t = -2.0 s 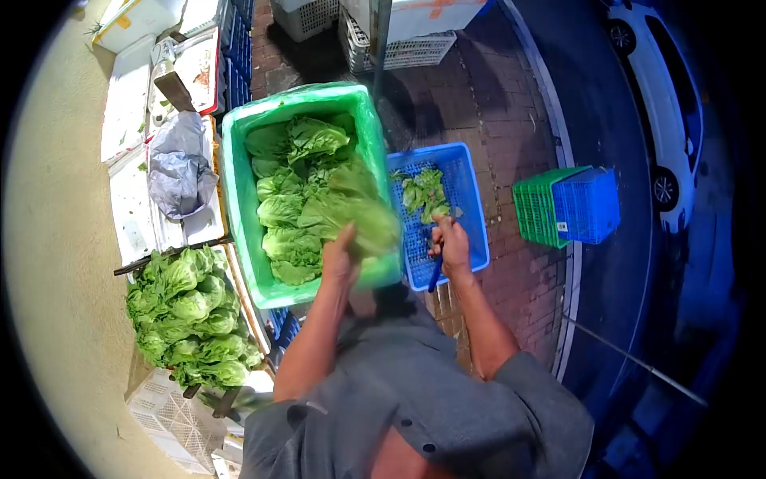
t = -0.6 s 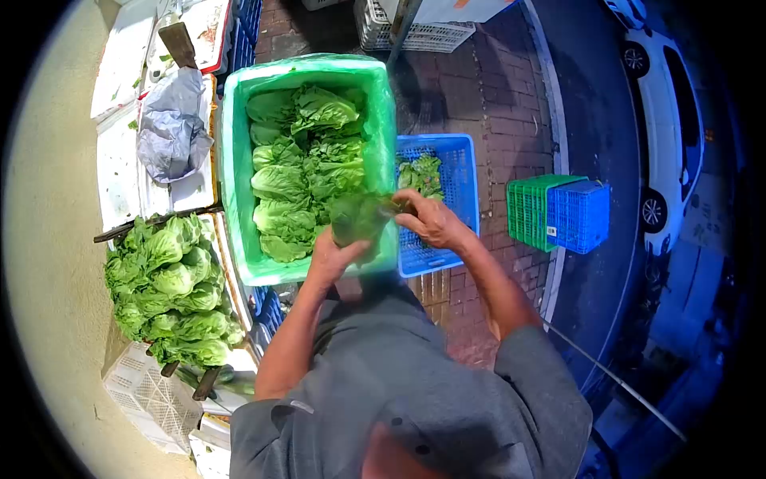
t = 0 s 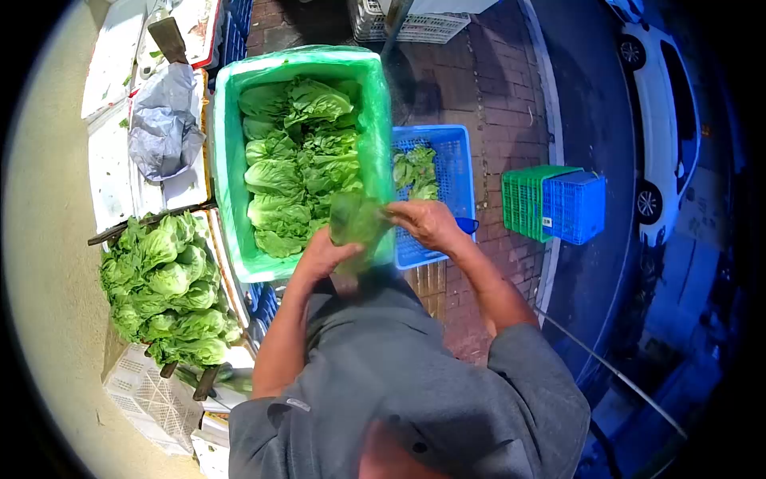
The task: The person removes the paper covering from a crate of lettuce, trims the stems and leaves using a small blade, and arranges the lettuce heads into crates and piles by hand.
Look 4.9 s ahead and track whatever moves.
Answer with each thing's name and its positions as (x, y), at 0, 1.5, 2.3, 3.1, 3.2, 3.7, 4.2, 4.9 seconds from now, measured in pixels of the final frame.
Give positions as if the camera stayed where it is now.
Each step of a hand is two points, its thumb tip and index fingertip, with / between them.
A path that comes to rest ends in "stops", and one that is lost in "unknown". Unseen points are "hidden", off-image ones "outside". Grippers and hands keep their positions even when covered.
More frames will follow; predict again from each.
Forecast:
small blue-handled knife: (463, 225) (433, 246) (407, 243) (375, 226) (365, 194) (346, 150) (346, 191) (433, 266)
green lettuce head: (357, 223) (330, 229) (172, 317) (180, 316) stops
green lettuce head: (318, 102) (318, 102) (318, 102) (318, 102) (318, 102) (313, 106) (304, 131) (350, 188)
left hand: (362, 247)/(360, 229) (331, 260)/(320, 237) (171, 316)/(180, 318) (193, 340)/(193, 337) (200, 330)/(200, 328) (235, 295)/(237, 291) (285, 199)/(288, 194) (330, 178)/(347, 173)
right hand: (395, 221)/(393, 208) (416, 202)/(411, 196) (373, 203)/(376, 208) (347, 179)/(350, 178) (343, 149)/(346, 149) (338, 108)/(340, 107) (344, 140)/(346, 141) (424, 218)/(424, 207)

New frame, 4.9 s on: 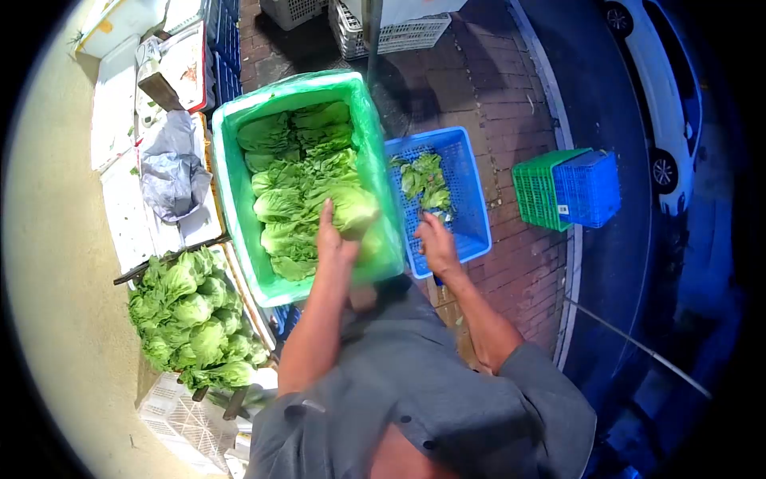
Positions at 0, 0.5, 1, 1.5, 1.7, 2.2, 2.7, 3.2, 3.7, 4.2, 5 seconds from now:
small blue-handled knife: (436, 273) hidden hidden hidden (447, 221) (436, 271) (424, 280) (430, 253) (411, 260) (405, 260) (403, 261)
green lettuce head: (348, 207) (376, 213) (374, 214) (378, 203) (402, 184) (407, 177) (327, 218) (211, 366) (207, 359) (208, 356) (207, 364)
left hand: (325, 201)/(341, 194) (355, 206)/(372, 199) (357, 205)/(375, 199) (379, 198)/(387, 198) (415, 192)/(412, 187) (383, 190)/(397, 177) (307, 245)/(317, 232) (213, 384)/(213, 372) (196, 369)/(206, 368) (206, 369)/(209, 387) (204, 371)/(201, 369)
right hand: (419, 227)/(420, 216) (397, 236)/(410, 207) (406, 230)/(410, 206) (418, 226)/(430, 206) (426, 226)/(440, 199) (447, 207)/(429, 211) (411, 222)/(402, 232) (403, 208)/(405, 217) (382, 220)/(384, 228) (385, 224)/(386, 231) (360, 241)/(369, 241)

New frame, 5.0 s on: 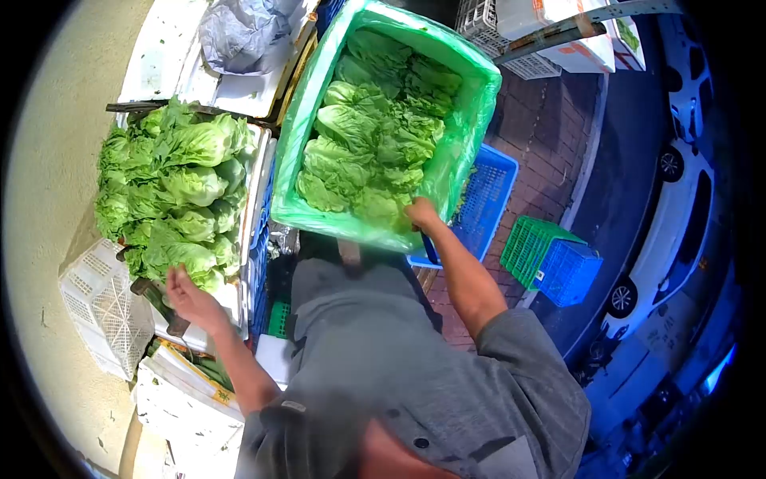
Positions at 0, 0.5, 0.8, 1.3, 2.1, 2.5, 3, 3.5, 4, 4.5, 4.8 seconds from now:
small blue-handled knife: (429, 247) (424, 237) (426, 240) (431, 245) hidden hidden hidden hidden hidden hidden (474, 271)
green lettuce head: (384, 208) (378, 207) (378, 207) (375, 205) (391, 200) (423, 203) (447, 218) (447, 217) (445, 217) (443, 218) (438, 210)
left hand: (181, 274)/(175, 269) (271, 247)/(269, 239) (273, 242)/(271, 235) (288, 226)/(288, 219) (380, 187)/(393, 189) (407, 180)/(425, 184) (427, 193)/(443, 196) (429, 195)/(444, 197) (423, 195)/(438, 198) (421, 194)/(435, 197) (436, 195)/(441, 194)
right hand: (401, 207)/(406, 211) (403, 216)/(407, 219) (399, 214)/(408, 216) (391, 221)/(401, 197) (415, 245)/(417, 218) (463, 246)/(475, 220) (463, 248)/(481, 222) (461, 248)/(478, 222) (467, 248)/(477, 224) (475, 246)/(477, 225) (518, 238)/(494, 227)

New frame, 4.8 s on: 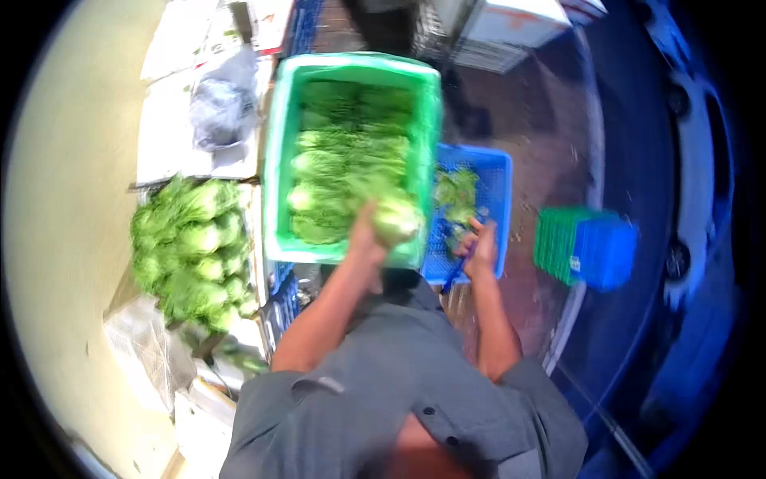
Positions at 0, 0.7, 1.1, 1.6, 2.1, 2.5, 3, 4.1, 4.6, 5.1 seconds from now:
small blue-handled knife: (457, 268) (442, 260) (431, 268) (404, 266) (383, 248) (356, 227) (327, 203) (334, 197) (339, 196) (346, 195)
green lettuce head: (388, 213) (143, 243) (152, 211) stops
green lettuce head: (317, 200) (317, 200) (317, 200) (317, 200) (317, 200) (312, 202) (313, 208) (320, 210) (313, 211) (312, 216)
left hand: (374, 199)/(389, 198) (129, 245)/(138, 249) (151, 204)/(147, 225) (139, 219)/(132, 229) (305, 218)/(299, 215) (300, 213)/(289, 207) (297, 209)/(289, 203) (302, 220)/(292, 212) (303, 220)/(294, 209) (303, 226)/(300, 218)
right hand: (493, 221)/(469, 219) (438, 213)/(429, 227) (432, 219)/(429, 226) (394, 215)/(400, 217) (353, 211)/(358, 209) (302, 196)/(302, 187) (298, 197)/(293, 189) (300, 194)/(301, 189) (305, 208)/(301, 189) (310, 215)/(310, 207)

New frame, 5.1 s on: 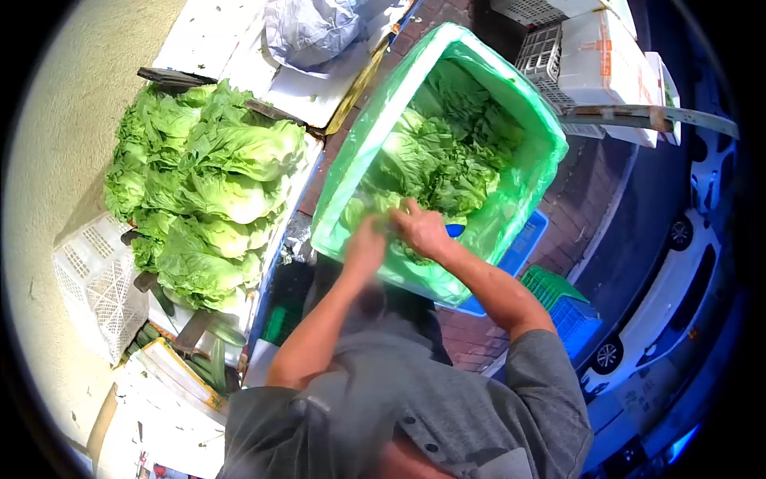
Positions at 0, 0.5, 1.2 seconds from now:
green lettuce head: (383, 218) (420, 230) (467, 263)
left hand: (378, 234)/(374, 218) (383, 230)/(423, 229) (475, 266)/(472, 257)
right hand: (396, 227)/(399, 217) (448, 271)/(459, 258) (469, 310)/(499, 296)

